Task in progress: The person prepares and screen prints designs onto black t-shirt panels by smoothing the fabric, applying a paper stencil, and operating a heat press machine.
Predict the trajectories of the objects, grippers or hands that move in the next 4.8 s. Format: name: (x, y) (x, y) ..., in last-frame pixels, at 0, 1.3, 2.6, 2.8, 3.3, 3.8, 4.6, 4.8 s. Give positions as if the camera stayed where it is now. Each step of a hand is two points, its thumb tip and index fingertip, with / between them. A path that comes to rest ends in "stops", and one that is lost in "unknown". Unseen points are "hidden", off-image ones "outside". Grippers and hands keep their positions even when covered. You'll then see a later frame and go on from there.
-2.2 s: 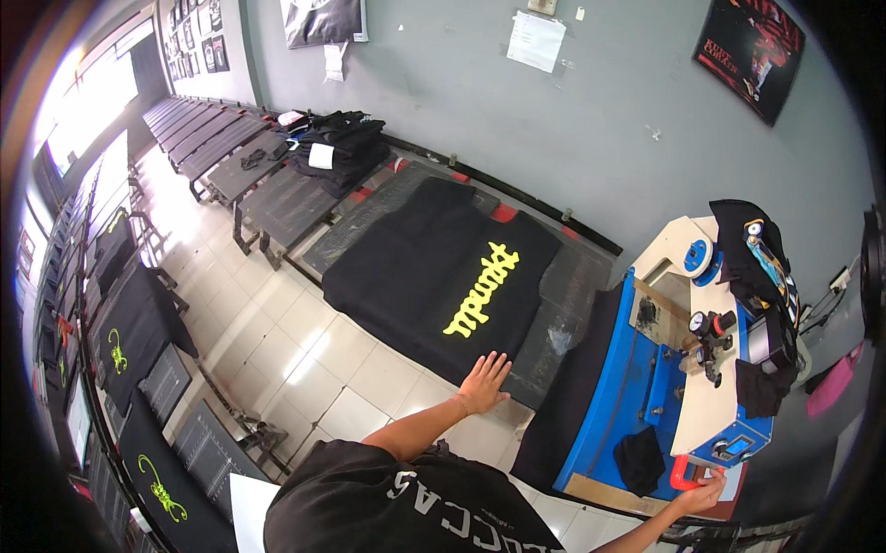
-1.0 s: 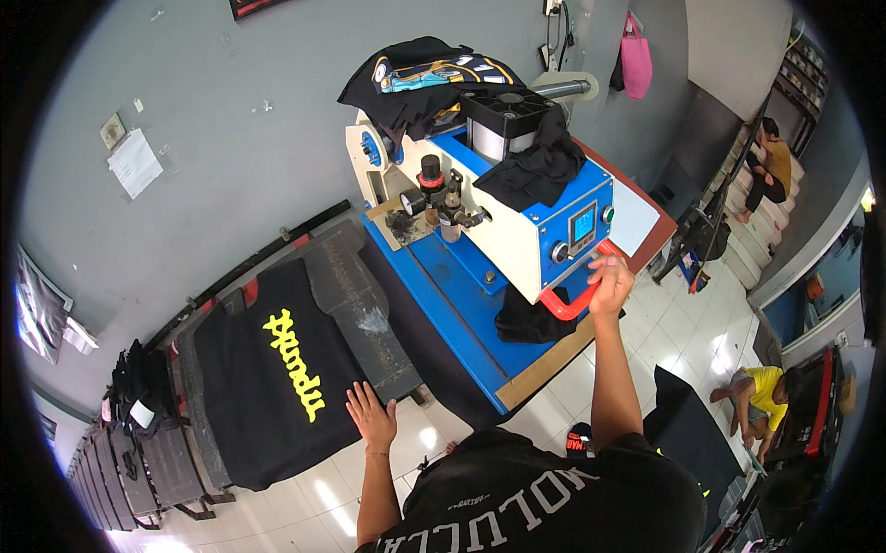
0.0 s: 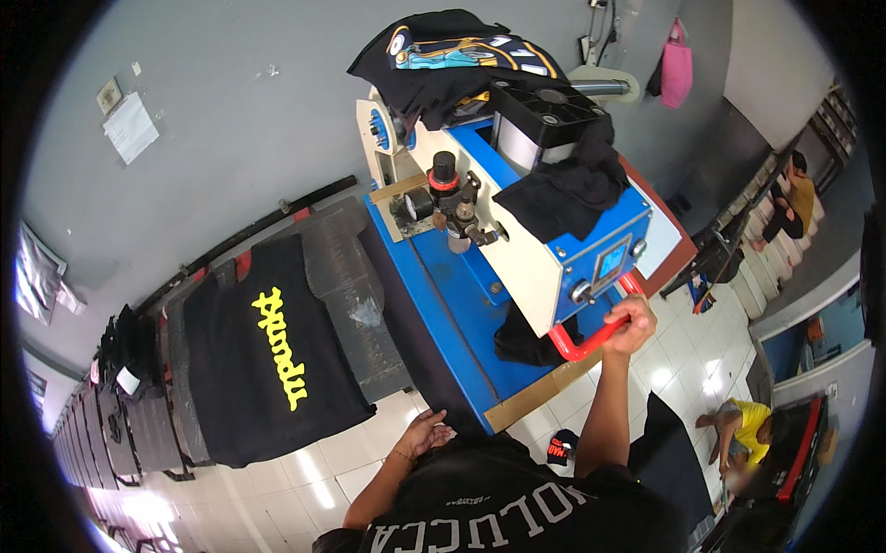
blue and cream heat press head with red handle: (485, 235) (635, 168) (639, 158) stops
black t-shirt panel with neon lettering: (413, 332) (493, 309) (429, 355) (290, 270) (198, 243) (175, 410) (199, 412) (187, 409)
white paper sheet: hidden (525, 280) (523, 313) (382, 251) (158, 148) (163, 385) (197, 404) (182, 409)
left hand: (443, 412)/(439, 414) (421, 440)/(427, 440) (229, 446)/(228, 432) (95, 402)/(100, 387) (63, 312)/(67, 303) (169, 451)/(173, 442) (224, 470)/(229, 467) (222, 474)/(224, 469)
right hand: (642, 315)/(615, 311) (670, 234)/(685, 223) (698, 182)/(673, 172) (556, 67)/(525, 59) (241, 84)/(248, 75) (343, 374)/(343, 355) (377, 419)/(388, 421) (372, 421)/(383, 424)

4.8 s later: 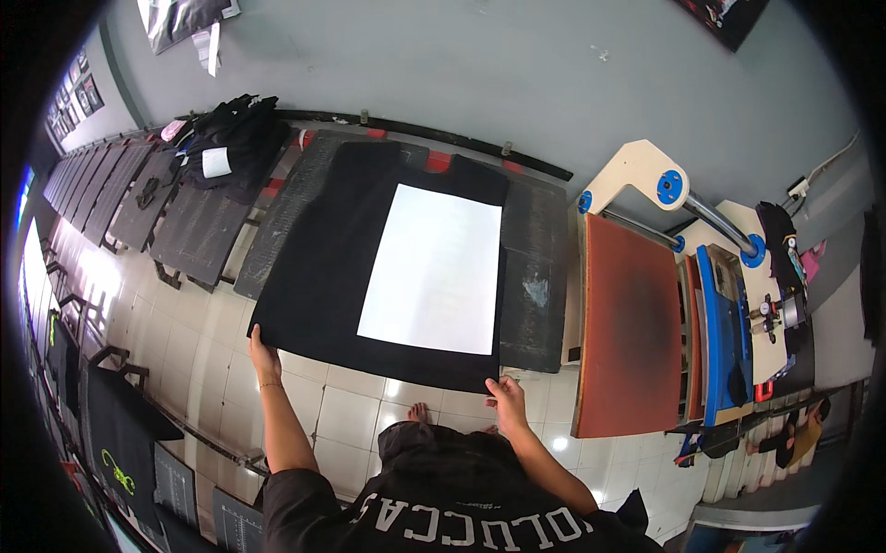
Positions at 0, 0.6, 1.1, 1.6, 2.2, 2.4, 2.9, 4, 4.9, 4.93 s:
black t-shirt panel with neon lettering: (388, 263) (405, 267) (516, 301) stops
white paper sheet: (432, 270) (441, 276) (533, 309) stops
black t-shirt panel with neon lettering: hidden hidden outside outside outside outside outside (746, 371) (666, 342) (655, 340)
left hand: (255, 326)/(260, 322) (262, 335)/(266, 331) (422, 393)/(424, 392) (569, 496)/(560, 494) (585, 521)/(574, 519) (600, 525)/(578, 523) (608, 530)/(587, 532) (732, 270)/(717, 247) (534, 391)/(554, 377) (526, 396)/(546, 381)
right hand: (487, 380)/(494, 389) (478, 392)/(479, 396) (560, 451)/(556, 451) (586, 540)/(585, 543) (597, 534)/(601, 536) (604, 535)/(604, 540) (602, 541)/(598, 544) (844, 386)/(849, 373) (688, 414)/(687, 407) (679, 416)/(678, 409)

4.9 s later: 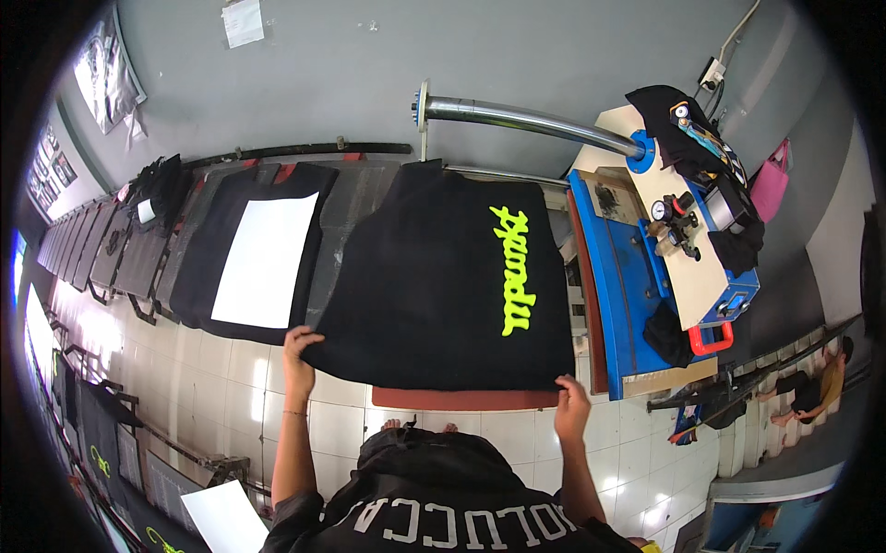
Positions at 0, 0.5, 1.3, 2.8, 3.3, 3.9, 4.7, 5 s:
blue and cream heat press head with red handle: (674, 249) (674, 249) (674, 249) (673, 247) (673, 250) (665, 253) (658, 256) (656, 253)
black t-shirt panel with neon lettering: (446, 283) (449, 292) (475, 303) stops
white paper sheet: (226, 517) (226, 517) (210, 454) (494, 291) (511, 292) (572, 291) hidden hidden
left hand: (310, 355)/(321, 338) (325, 390)/(335, 372) (241, 438)/(224, 416) (437, 348)/(462, 371) (438, 374)/(474, 360) (532, 349)/(537, 322) (512, 384)/(511, 377) (491, 392)/(488, 384)
right hand: (564, 391)/(560, 381) (559, 413)/(554, 405) (471, 369)/(464, 367) (689, 332)/(695, 333) (677, 335)/(695, 341) (724, 334)/(741, 316) (722, 333)/(736, 311) (721, 331)/(735, 311)

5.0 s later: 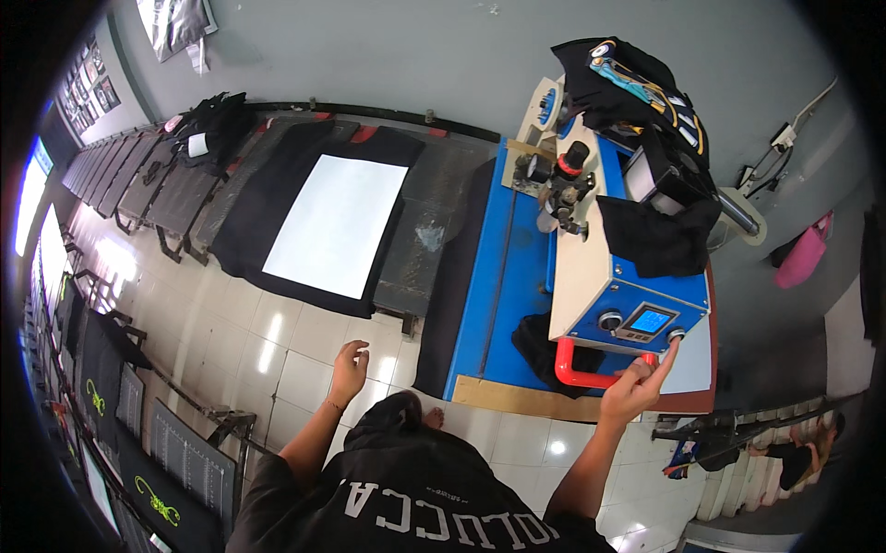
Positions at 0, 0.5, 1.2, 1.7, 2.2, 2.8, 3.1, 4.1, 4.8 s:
blue and cream heat press head with red handle: (579, 242) (568, 226) stops
white paper sheet: (336, 225) (336, 225) (340, 209) (362, 207) (394, 158) (349, 52) (351, 115) (281, 289) (278, 532)
left hand: (365, 354)/(366, 346) (289, 288)/(289, 286) (302, 275)/(306, 275) (308, 285)/(310, 280) (305, 280)/(310, 279) (302, 230)/(312, 225) (284, 190)/(296, 189) (239, 352)/(243, 346) outside
right hand: (642, 364)/(673, 341) (498, 388)/(496, 368) (323, 255)/(330, 256) (386, 174)/(393, 177) (427, 100)/(432, 103) (349, 43)/(360, 44) (299, 172)/(302, 170) (318, 356)/(321, 350) (318, 386)/(321, 378)

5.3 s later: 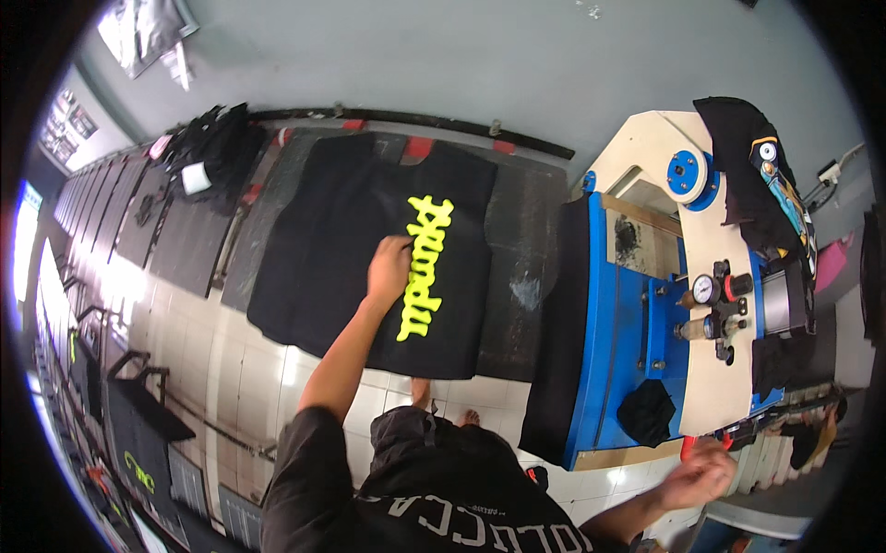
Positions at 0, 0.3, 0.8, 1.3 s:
left hand: (406, 250)/(409, 240) (474, 180)/(480, 169) (492, 175)/(490, 159) (502, 401)/(509, 368)
right hand: (717, 471)/(711, 453) (736, 466)/(729, 463) (739, 471)/(729, 458) (740, 469)/(721, 459)

